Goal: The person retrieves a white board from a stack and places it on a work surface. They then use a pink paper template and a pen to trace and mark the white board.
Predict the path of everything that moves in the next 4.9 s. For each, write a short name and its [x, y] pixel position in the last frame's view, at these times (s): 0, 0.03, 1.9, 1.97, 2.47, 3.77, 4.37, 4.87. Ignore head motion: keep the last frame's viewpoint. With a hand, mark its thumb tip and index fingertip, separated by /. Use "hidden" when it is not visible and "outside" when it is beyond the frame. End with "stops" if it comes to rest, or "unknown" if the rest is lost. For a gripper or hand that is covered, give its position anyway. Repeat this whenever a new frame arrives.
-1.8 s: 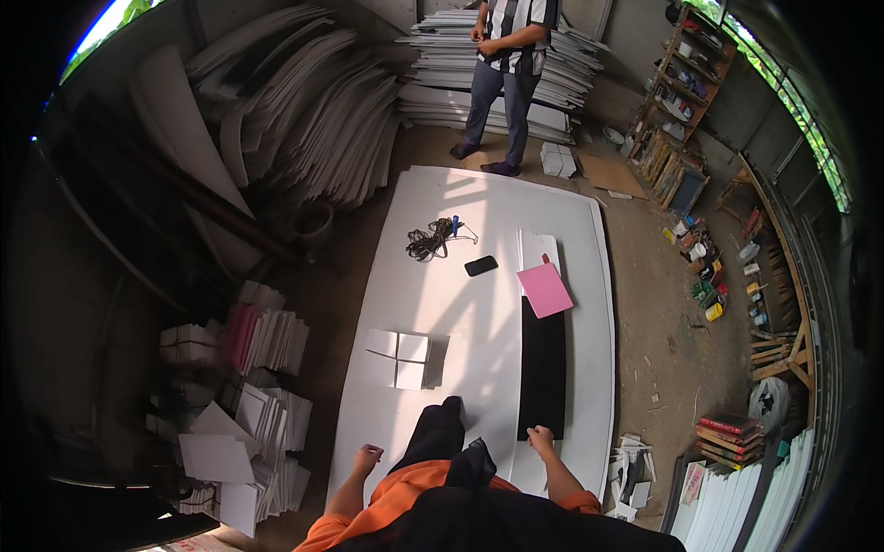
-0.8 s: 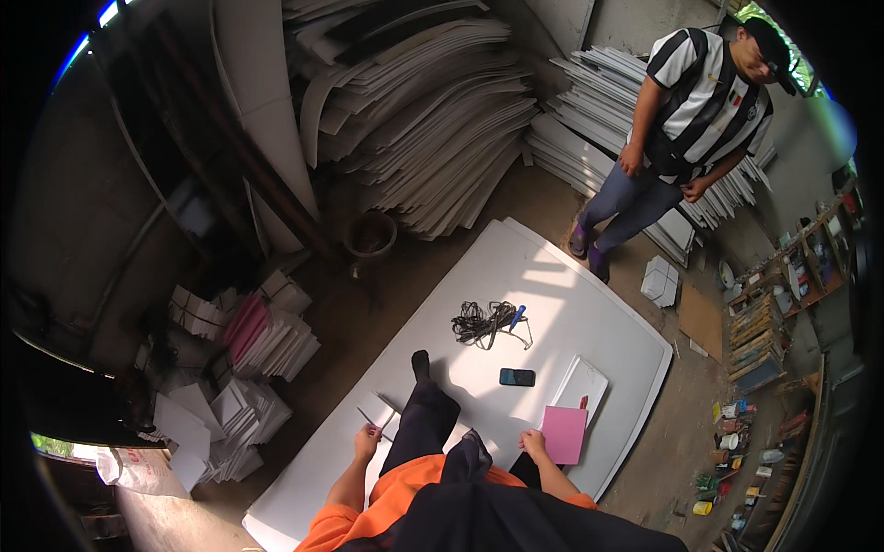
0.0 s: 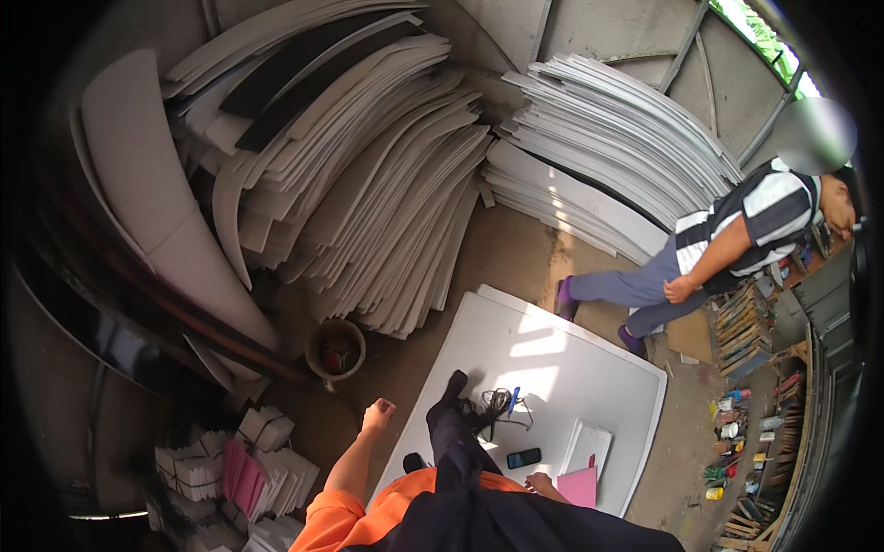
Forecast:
long white foam board: [569, 197] [569, 197] [569, 197] [569, 197] [566, 195] [580, 181] [635, 137] [654, 152]
left hand: [392, 413]/[389, 414] [394, 403]/[390, 404] [537, 196]/[534, 199] [537, 197]/[533, 201] [539, 198]/[530, 201] [553, 174]/[550, 179] [623, 134]/[623, 142] [629, 137]/[635, 150]
right hand: [525, 476]/[524, 482] [525, 470]/[523, 475] [590, 217]/[587, 222] [587, 221]/[585, 228] [590, 211]/[586, 217] [607, 196]/[605, 199] [656, 157]/[652, 159] [664, 173]/[664, 177]

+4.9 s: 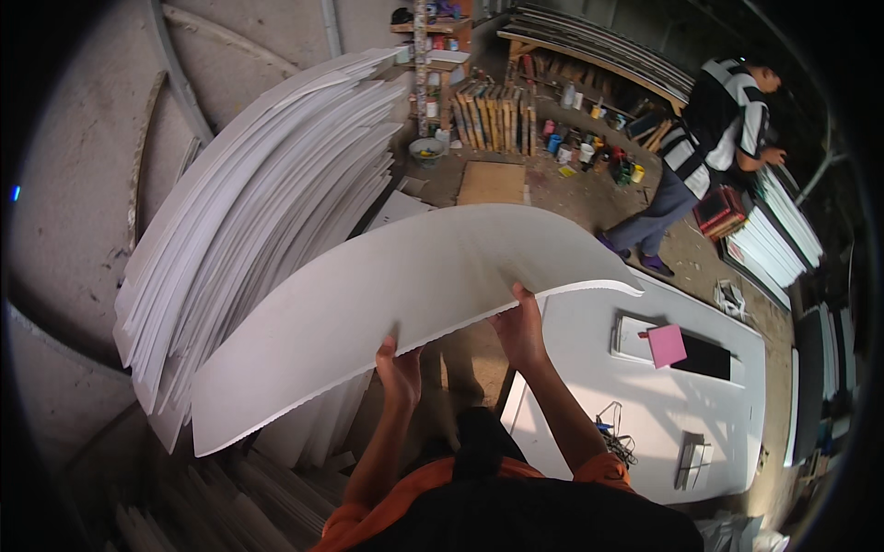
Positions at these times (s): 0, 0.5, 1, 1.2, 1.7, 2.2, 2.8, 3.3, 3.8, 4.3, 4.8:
long white foam board: [431, 272] [639, 340] [733, 385] [754, 384] [768, 379] [765, 351] [759, 321] [713, 326] [694, 338] stops
long white foam board: hidden hidden hidden hidden [799, 379] [802, 353] [796, 328] [746, 336] [730, 349] hidden hidden
left hand: [389, 334]/[398, 310] [641, 365]/[643, 360] [756, 386]/[752, 388] [775, 377]/[770, 382] [790, 369]/[786, 373] [800, 347]/[796, 351] [788, 322]/[786, 323] [742, 331]/[739, 331] [729, 348]/[721, 348] [738, 384]/[736, 383] [750, 392]/[749, 391]
right hand: [519, 283]/[503, 274] [701, 391]/[685, 391] [778, 418]/[767, 423] [795, 412]/[783, 415] [804, 394]/[797, 396] [808, 366]/[805, 369] [798, 330]/[795, 335] [750, 340]/[747, 342] [736, 366]/[733, 366] [741, 460]/[739, 461] [755, 449]/[753, 450]

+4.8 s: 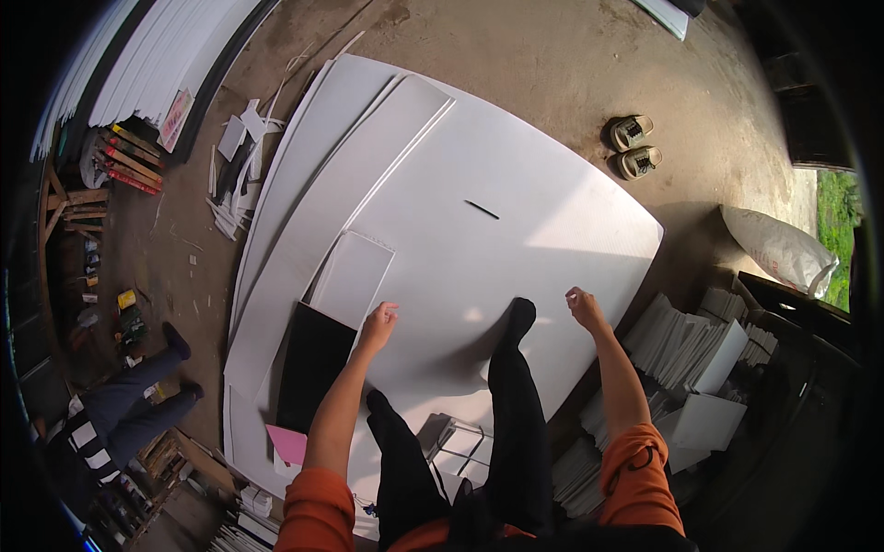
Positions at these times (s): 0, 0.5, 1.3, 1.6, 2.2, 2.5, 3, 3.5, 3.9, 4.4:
pink paper template: [287, 444] [287, 444] [287, 444] [287, 444] [287, 444] [287, 444] [287, 444] [294, 453] [306, 460] [349, 468]
black pen: [482, 210] [482, 210] [483, 224] outside outside [264, 450] [261, 441] [283, 445] [290, 459] [344, 462]
left hand: [394, 316]/[394, 307] [472, 212]/[465, 209] [488, 225]/[476, 230] [294, 499]/[286, 475] outside [349, 547]/[348, 543] [347, 515]/[346, 513] [319, 465]/[315, 471] [324, 476]/[329, 472] [371, 476]/[368, 484]
right hand: [568, 297]/[568, 296] [491, 208]/[495, 200] [500, 233]/[502, 230] [345, 500]/[294, 483] [274, 529]/[269, 522] [281, 420]/[286, 411] [274, 419]/[280, 413] [297, 426]/[295, 418] [301, 435]/[297, 432] [350, 445]/[339, 442]

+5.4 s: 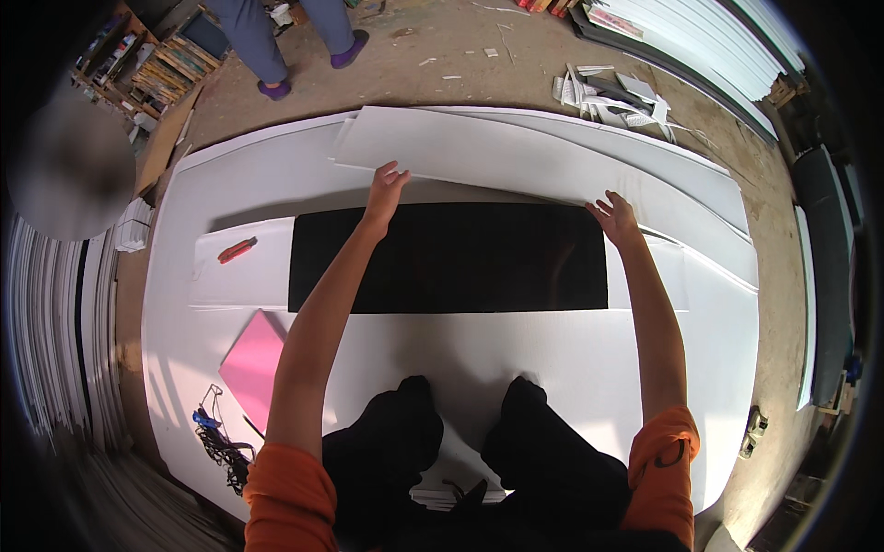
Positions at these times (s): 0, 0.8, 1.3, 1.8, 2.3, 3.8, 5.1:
long white foam board: [566, 168] [536, 155] [577, 102] [569, 204] [533, 254] [444, 279] [521, 250]
pink paper template: [254, 367] [254, 367] [254, 367] [254, 367] [254, 367] [272, 368] [382, 251]
left hand: [409, 171]/[393, 163] [440, 139]/[430, 148] [290, 157]/[277, 169] [331, 265]/[310, 255] [338, 297]/[305, 272] [259, 394]/[248, 400] [304, 259]/[307, 252]
right hand: [609, 191]/[604, 191] [573, 172]/[576, 181] [671, 152]/[689, 165] [624, 235]/[631, 226] [544, 275]/[564, 249] [308, 340]/[317, 321] [451, 234]/[466, 220]

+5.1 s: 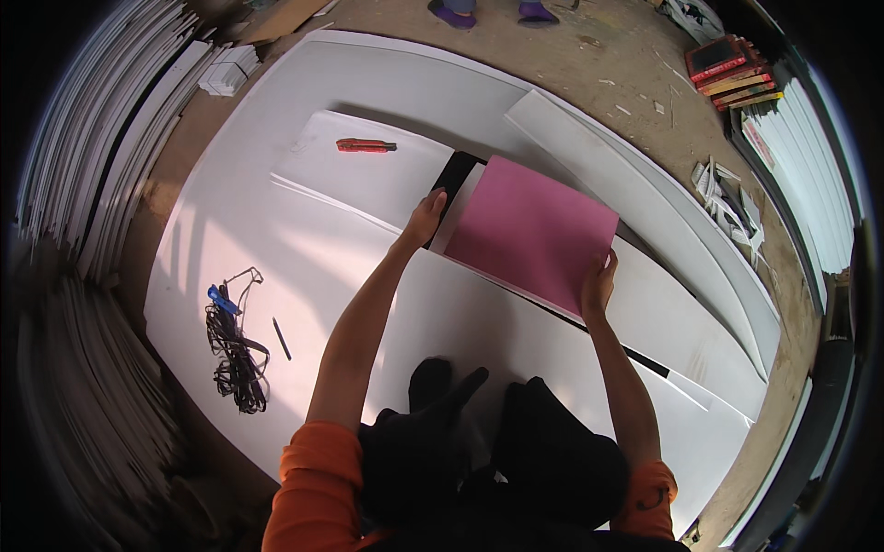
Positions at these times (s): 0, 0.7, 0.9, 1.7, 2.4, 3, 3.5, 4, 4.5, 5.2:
pink paper template: [530, 233] [523, 246] [522, 247] [524, 250] [520, 245] [520, 245] [520, 245] [520, 245] [523, 251] [516, 252]
black pen: [282, 338] [282, 338] [282, 338] [282, 338] [282, 338] [292, 324] [288, 308] [666, 228] [618, 264] [591, 265]
left hand: [443, 196]/[442, 189] [468, 240]/[458, 209] [466, 243]/[459, 212] [469, 239]/[461, 211] [198, 337]/[192, 328] [289, 334]/[285, 324] [277, 311]/[284, 304] [500, 244]/[508, 222] [530, 235]/[532, 212] [557, 293]/[578, 252]
right hand: [597, 254]/[609, 248] [583, 275]/[597, 260] [578, 280]/[591, 262] [576, 278]/[592, 260] [279, 252]/[278, 246] [304, 330]/[305, 321] [291, 310]/[287, 303] [660, 237]/[645, 235] [609, 264]/[612, 273] [573, 270]/[585, 270]

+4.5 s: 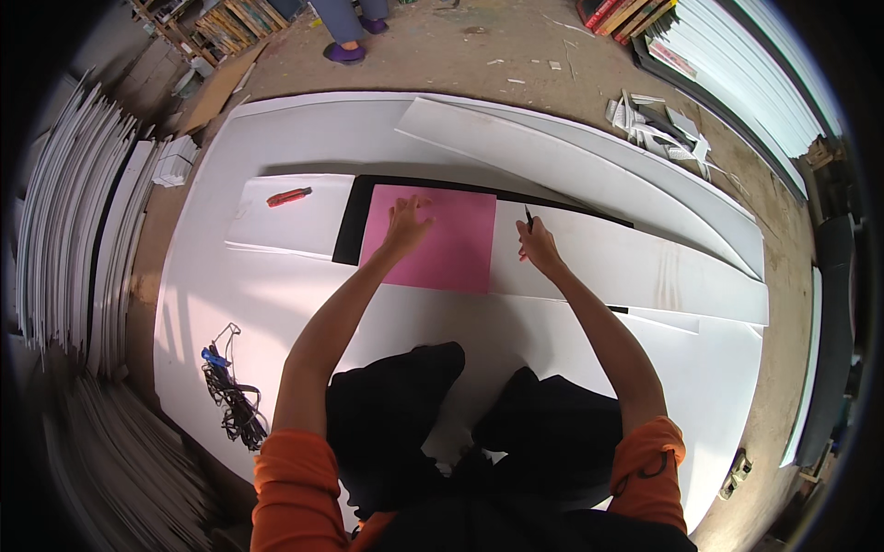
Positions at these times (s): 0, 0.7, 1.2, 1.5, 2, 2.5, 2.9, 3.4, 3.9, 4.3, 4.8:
black pen: [529, 221] [508, 230] [541, 246] [539, 210] [514, 226] [508, 223] [506, 222] [504, 243] [500, 277] [500, 291] [498, 309]
left hand: [433, 223]/[429, 203] [481, 267]/[486, 223] [480, 278]/[489, 219] [482, 282]/[492, 218] stops
right hand: [516, 224]/[525, 231] [491, 241]/[503, 238] [541, 239]/[549, 219] [525, 210]/[527, 201] [502, 216]/[510, 213] [499, 213]/[506, 210] [498, 213]/[504, 210] [498, 236]/[503, 234] [495, 267]/[498, 264] [493, 283]/[498, 280] [492, 302]/[497, 298]

